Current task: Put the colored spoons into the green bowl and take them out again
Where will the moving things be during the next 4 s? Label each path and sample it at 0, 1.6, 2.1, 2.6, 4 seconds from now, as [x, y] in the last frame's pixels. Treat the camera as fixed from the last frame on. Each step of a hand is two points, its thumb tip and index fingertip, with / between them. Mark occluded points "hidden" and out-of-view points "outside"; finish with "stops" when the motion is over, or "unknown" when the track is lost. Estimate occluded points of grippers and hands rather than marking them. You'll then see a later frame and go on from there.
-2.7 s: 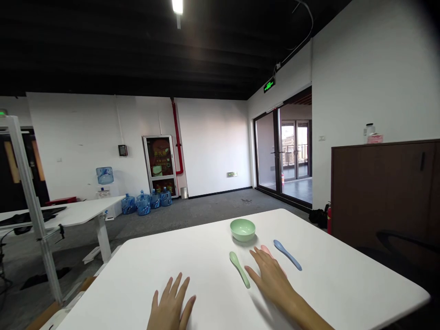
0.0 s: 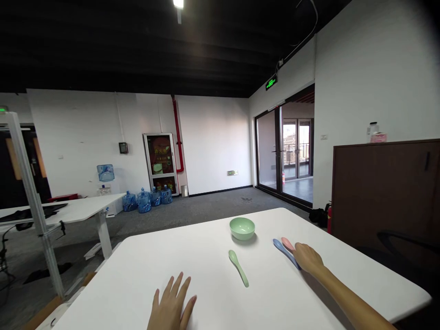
blue spoon: [286, 253] hidden [266, 259] stops

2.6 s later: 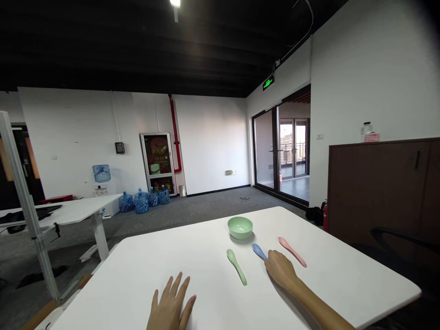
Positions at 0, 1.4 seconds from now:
right hand: [270, 259]/[271, 266] [257, 274]/[255, 257]

